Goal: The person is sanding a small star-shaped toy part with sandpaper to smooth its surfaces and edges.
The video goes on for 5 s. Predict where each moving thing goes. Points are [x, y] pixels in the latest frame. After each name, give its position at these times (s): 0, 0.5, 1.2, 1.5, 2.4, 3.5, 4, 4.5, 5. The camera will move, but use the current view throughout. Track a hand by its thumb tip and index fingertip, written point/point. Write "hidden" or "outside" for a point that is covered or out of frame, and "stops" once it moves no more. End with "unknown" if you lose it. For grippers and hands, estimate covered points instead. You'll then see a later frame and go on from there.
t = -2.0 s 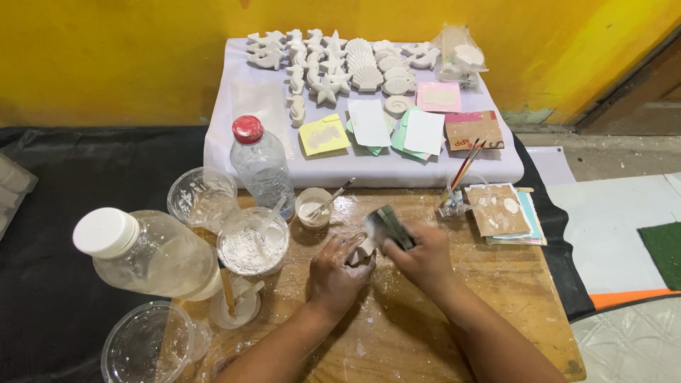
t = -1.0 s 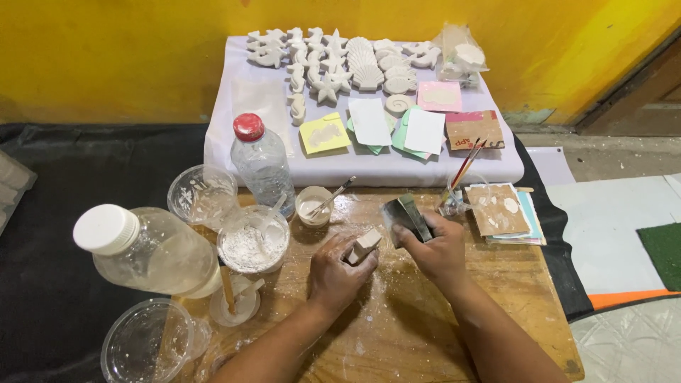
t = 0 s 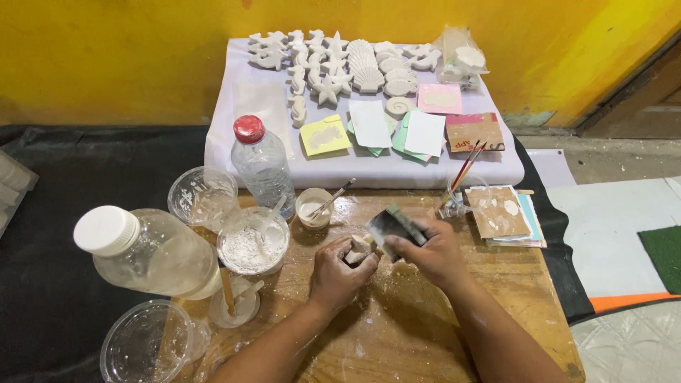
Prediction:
folded dark sandpaper: [396, 230] [405, 217] [405, 228] [392, 243] [397, 230] [378, 252] [383, 253] [379, 250] [397, 239]
left hand: [378, 259]/[359, 266] [379, 256]/[363, 264] [377, 256]/[364, 249] [377, 256]/[363, 246] [376, 258]/[358, 258] [375, 259]/[356, 249] [377, 257]/[359, 247] [373, 260]/[358, 265] [376, 259]/[362, 254]
right hand: [384, 242]/[396, 246] [397, 223]/[407, 235] [397, 241]/[403, 239] [384, 250]/[393, 254] [393, 243]/[397, 244] [373, 256]/[382, 258] [379, 259]/[380, 267] [377, 259]/[380, 260] [381, 250]/[397, 253]

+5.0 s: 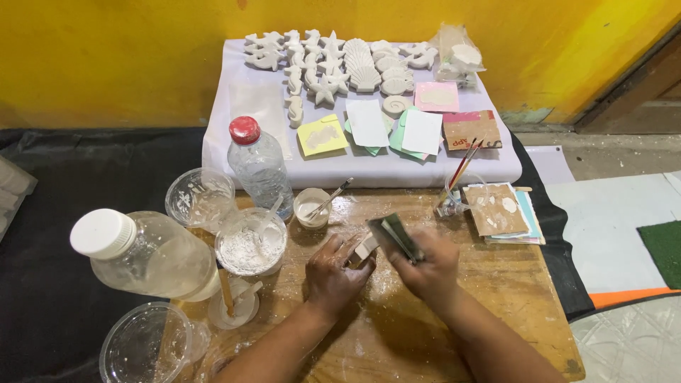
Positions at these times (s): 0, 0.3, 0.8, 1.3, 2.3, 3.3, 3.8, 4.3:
folded dark sandpaper: [395, 237] [383, 252] [405, 232] [386, 236] [403, 223] [415, 215] [412, 217] [393, 233]
right hand: [379, 249]/[395, 252] [377, 261]/[378, 264] [395, 238]/[404, 243] [377, 250]/[393, 252] [390, 235]/[404, 240] [405, 220]/[413, 228] [396, 222]/[406, 229] [386, 244]/[397, 246]

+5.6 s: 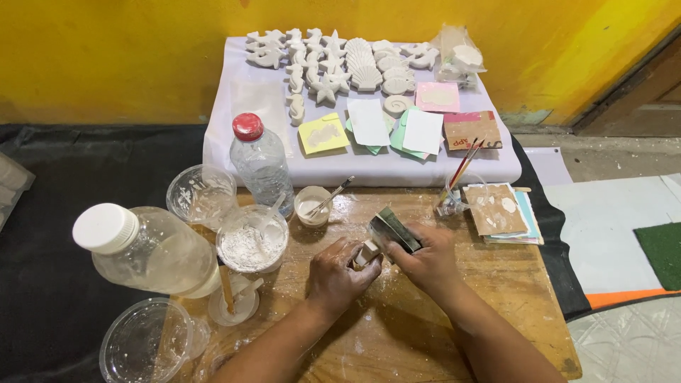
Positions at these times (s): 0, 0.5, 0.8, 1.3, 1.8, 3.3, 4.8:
folded dark sandpaper: [394, 231] [409, 220] [413, 216] [395, 229] [400, 225] [413, 216] [393, 240]
left hand: [378, 261]/[362, 264] [379, 264]/[362, 262] [381, 260]/[360, 263] [376, 258]/[354, 269] [385, 258]/[362, 266] [377, 261]/[363, 255] [377, 260]/[365, 250]
right hand: [379, 245]/[389, 246] [397, 230]/[406, 232] [405, 229]/[411, 234] [379, 233]/[395, 244] [386, 231]/[399, 242] [397, 227]/[410, 237] [384, 249]/[394, 251]

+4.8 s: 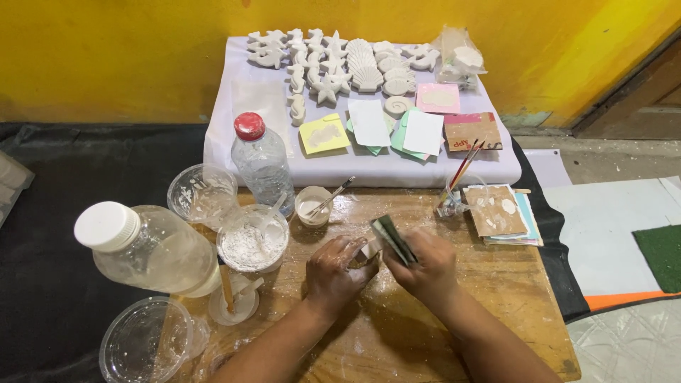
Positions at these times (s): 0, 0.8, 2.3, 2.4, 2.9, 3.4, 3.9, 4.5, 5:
white plaster star: [364, 253] [363, 254] [366, 239] [364, 243] [364, 244] [362, 245] [364, 240] [365, 233] [365, 228]
folded dark sandpaper: [393, 239] [392, 232] [406, 224] [400, 227] [396, 224] [396, 230] [414, 215] [416, 211] [418, 208]
left hand: [376, 259]/[365, 249] [370, 262]/[362, 249] [372, 252]/[356, 242] [372, 255]/[357, 243] [370, 255]/[358, 245] [368, 254]/[356, 245] [371, 251]/[355, 242] [355, 235]/[358, 232] [362, 256]/[358, 226]
right hand: [384, 249]/[394, 250] [381, 244]/[394, 246] [393, 230]/[411, 242] [388, 238]/[403, 244] [387, 234]/[399, 244] [386, 245]/[395, 243] [401, 223]/[413, 233] [406, 210]/[411, 220] [407, 214]/[414, 215]

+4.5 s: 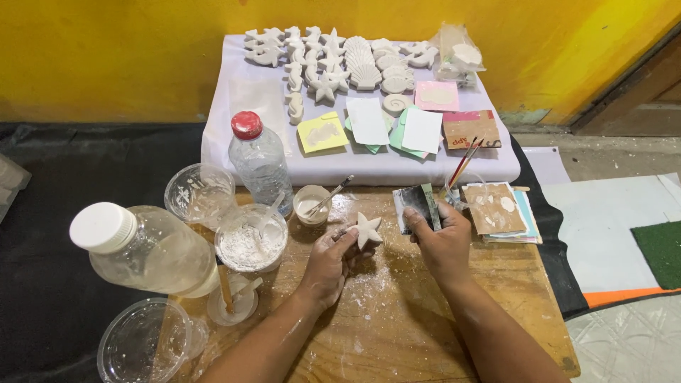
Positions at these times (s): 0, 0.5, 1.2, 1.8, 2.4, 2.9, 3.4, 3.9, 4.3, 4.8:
white plaster star: [365, 231] [365, 225] [365, 226] [370, 238] [358, 232] [352, 231] [352, 242] [357, 244] [354, 242] [352, 241]
folded dark sandpaper: [416, 209] [417, 205] [413, 214] [415, 211] [416, 209] [409, 211] [387, 234] [399, 223] [394, 225] [384, 232]
left hand: [355, 232]/[358, 229] [362, 254]/[358, 224] [358, 241]/[359, 225] [370, 243]/[361, 228] [360, 234]/[354, 226] [370, 246]/[355, 229] [372, 255]/[358, 235] [371, 261]/[350, 241] [372, 256]/[351, 238] [372, 252]/[353, 233]
right hand: [406, 207]/[411, 218] [407, 212]/[414, 212] [402, 221]/[411, 217] [405, 215]/[414, 213] [410, 213]/[411, 212] [402, 211]/[407, 215] [380, 239]/[390, 246] [386, 231]/[400, 239] [388, 227]/[395, 236] [379, 241]/[389, 234]

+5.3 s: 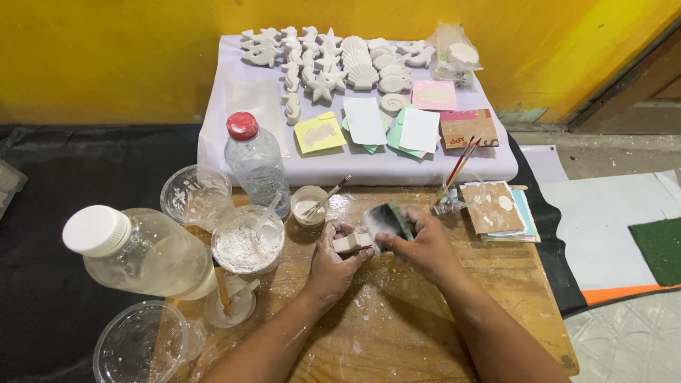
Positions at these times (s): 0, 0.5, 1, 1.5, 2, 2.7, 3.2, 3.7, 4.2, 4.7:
right hand: [379, 233]/[391, 227] [381, 235]/[391, 227] [377, 234]/[390, 230] [377, 235]/[394, 235] [381, 232]/[391, 229] [387, 248]/[390, 239] [385, 250]/[387, 240] [381, 246]/[387, 239] [381, 242]/[389, 233] [388, 229]/[397, 228]

